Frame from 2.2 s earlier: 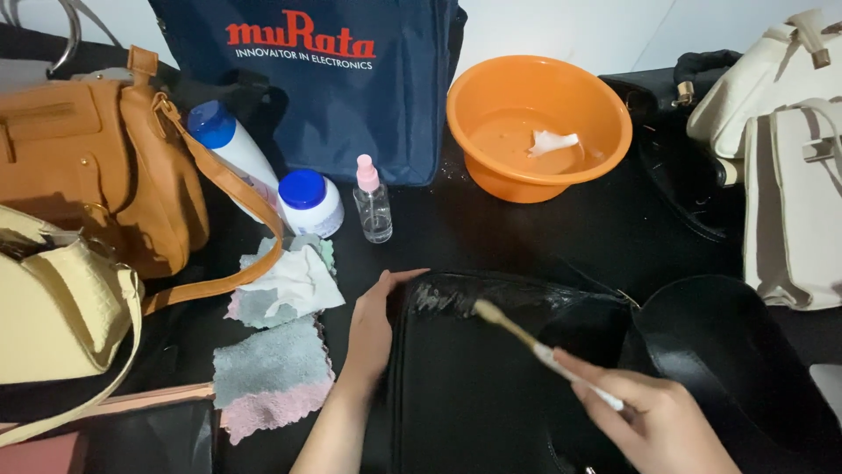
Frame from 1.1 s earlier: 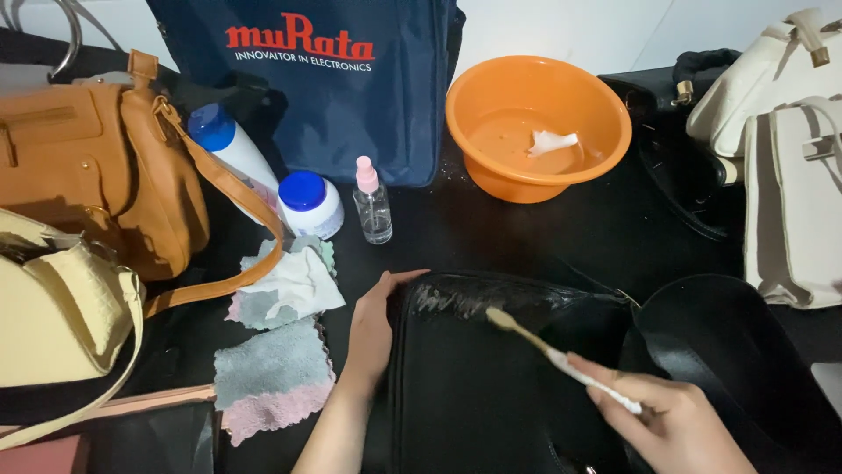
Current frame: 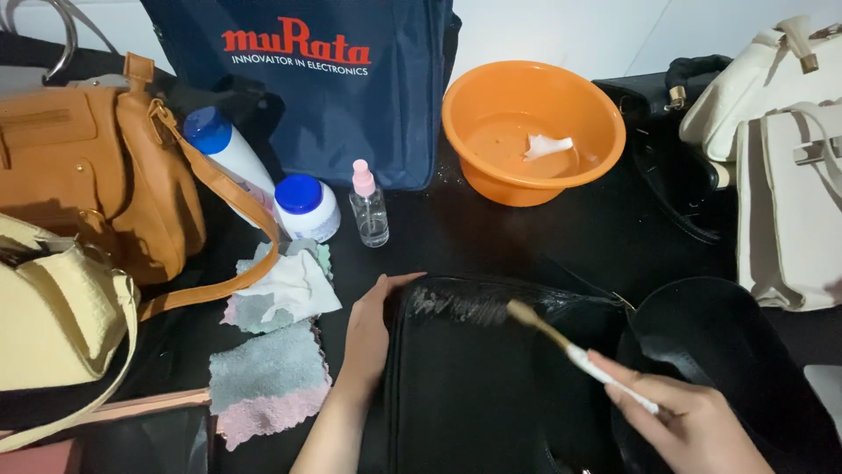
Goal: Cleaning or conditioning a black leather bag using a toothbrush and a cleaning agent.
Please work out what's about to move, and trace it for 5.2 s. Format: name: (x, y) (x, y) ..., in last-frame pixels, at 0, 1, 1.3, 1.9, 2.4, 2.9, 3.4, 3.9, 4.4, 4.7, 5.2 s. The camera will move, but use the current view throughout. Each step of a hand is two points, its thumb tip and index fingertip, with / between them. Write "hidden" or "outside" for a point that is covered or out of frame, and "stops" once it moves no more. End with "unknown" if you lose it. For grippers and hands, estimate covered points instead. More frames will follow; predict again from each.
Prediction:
white and beige toothbrush: (581, 357) (601, 367) (610, 361) (608, 376) (608, 376) (598, 366) (557, 364) (517, 362) (501, 343) (484, 345) (481, 320)
right hand: (613, 403)/(595, 359) (636, 414)/(614, 372) (644, 416)/(621, 366) (650, 426)/(625, 378) (651, 427)/(633, 395) (630, 417)/(612, 366) (588, 411)/(567, 362) (549, 400)/(522, 357) (526, 378)/(505, 348) (512, 373)/(491, 342) (512, 348)/(492, 329)

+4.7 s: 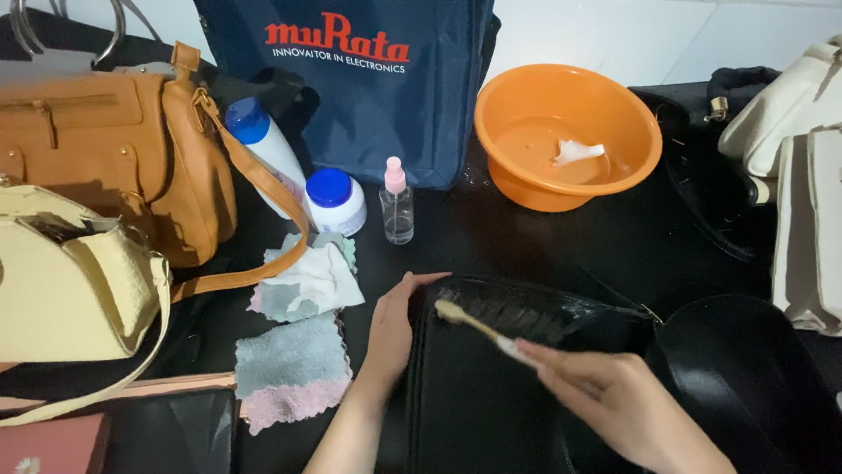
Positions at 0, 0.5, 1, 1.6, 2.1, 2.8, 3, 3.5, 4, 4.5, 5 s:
white and beige toothbrush: (510, 348) (510, 322) (511, 349) (512, 339) (546, 333) (572, 349) (595, 349) (627, 366) (604, 385) (516, 342) (512, 336)
right hand: (540, 378)/(518, 344) (541, 352)/(520, 332) (546, 379)/(515, 344) (544, 372)/(524, 334) (573, 376)/(553, 330) (604, 400)/(582, 351) (627, 397)/(607, 349) (661, 417)/(642, 371) (636, 432)/(616, 385) (541, 373)/(523, 340) (543, 361)/(516, 334)

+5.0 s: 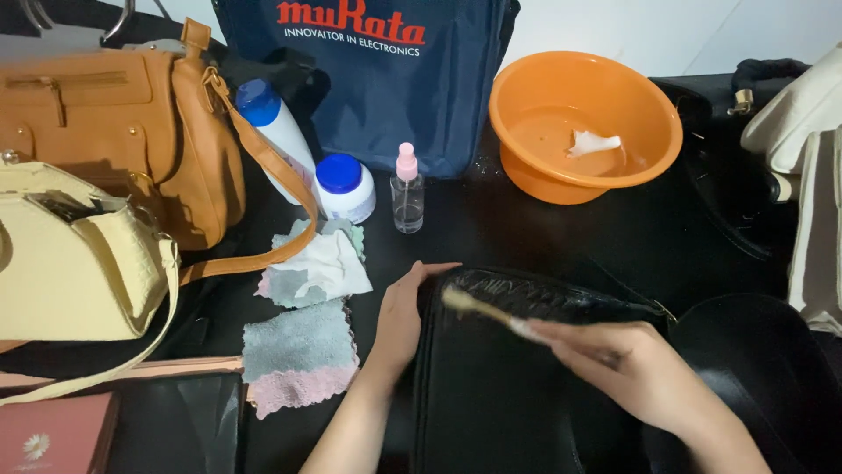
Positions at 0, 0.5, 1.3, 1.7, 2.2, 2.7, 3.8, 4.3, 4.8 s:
white and beige toothbrush: (524, 328) (514, 331) (519, 348) (532, 354) (532, 337) (517, 351) (542, 359) (548, 350) (555, 361)
right hand: (555, 354)/(527, 326) (548, 360)/(517, 326) (555, 375)/(523, 342) (566, 377)/(535, 348) (563, 366)/(537, 334) (554, 378)/(522, 346) (576, 386)/(544, 355) (580, 379)/(548, 347) (591, 386)/(556, 357)

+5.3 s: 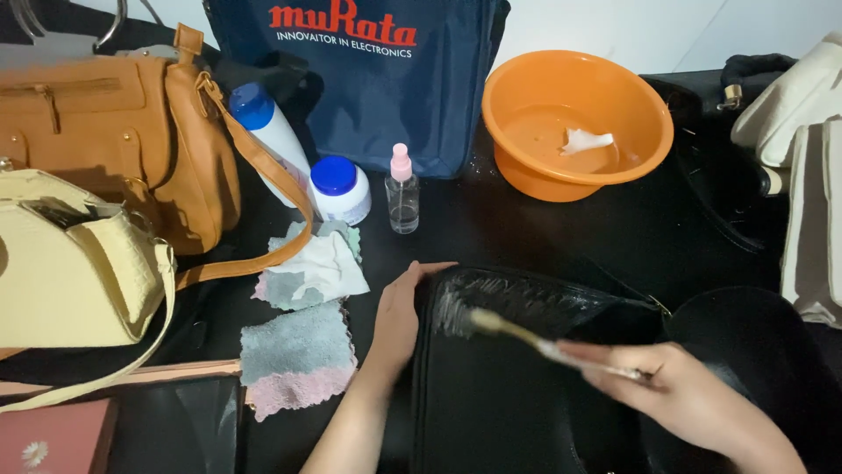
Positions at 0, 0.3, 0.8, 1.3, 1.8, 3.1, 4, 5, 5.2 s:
white and beige toothbrush: (556, 350) (564, 358) (571, 349) (578, 361) (587, 350) (610, 351) (623, 360) (631, 374) (629, 373)
right hand: (590, 381)/(556, 345) (600, 383)/(564, 354) (604, 377)/(570, 350) (618, 387)/(579, 357) (628, 380)/(593, 352) (652, 378)/(616, 351) (671, 389)/(631, 358) (683, 415)/(639, 363) (677, 417)/(635, 363)

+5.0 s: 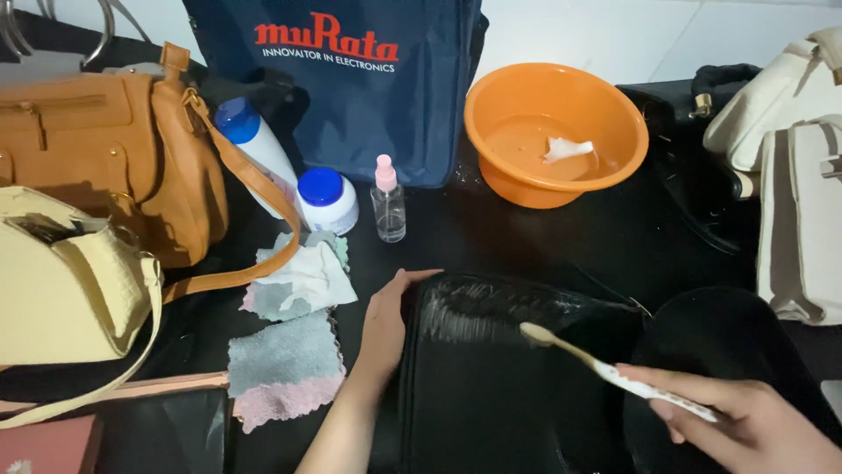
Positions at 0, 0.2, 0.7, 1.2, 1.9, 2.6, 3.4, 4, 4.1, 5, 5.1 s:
white and beige toothbrush: (613, 374) (611, 373) (602, 366) (612, 381) (587, 368) (566, 369) (533, 367) (495, 337) (489, 346) (517, 345) (527, 320)
right hand: (663, 413)/(620, 363) (657, 415)/(616, 363) (641, 407)/(602, 360) (655, 409)/(611, 374) (629, 397)/(585, 360) (604, 395)/(561, 361) (563, 385)/(526, 363) (532, 358)/(491, 338) (525, 365)/(481, 341) (552, 364)/(513, 342) (555, 344)/(523, 321)

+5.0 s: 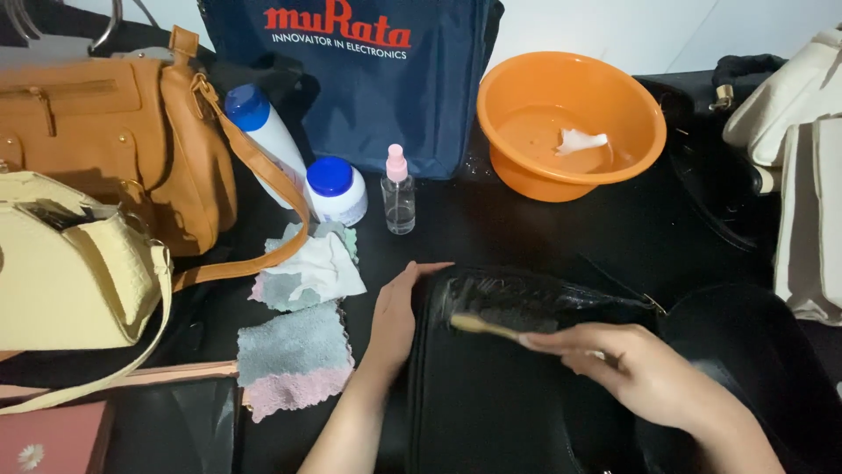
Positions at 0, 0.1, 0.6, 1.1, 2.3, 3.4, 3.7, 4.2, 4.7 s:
white and beige toothbrush: (530, 341) (541, 316) (561, 320) (581, 347) (659, 339) (646, 342) (589, 328) (603, 333) (584, 329)
right hand: (566, 361)/(526, 338) (570, 341)/(537, 317) (606, 355)/(560, 321) (618, 375)/(576, 343) (701, 381)/(667, 339) (685, 392)/(657, 340) (622, 379)/(596, 330) (644, 383)/(612, 333) (622, 378)/(591, 330)

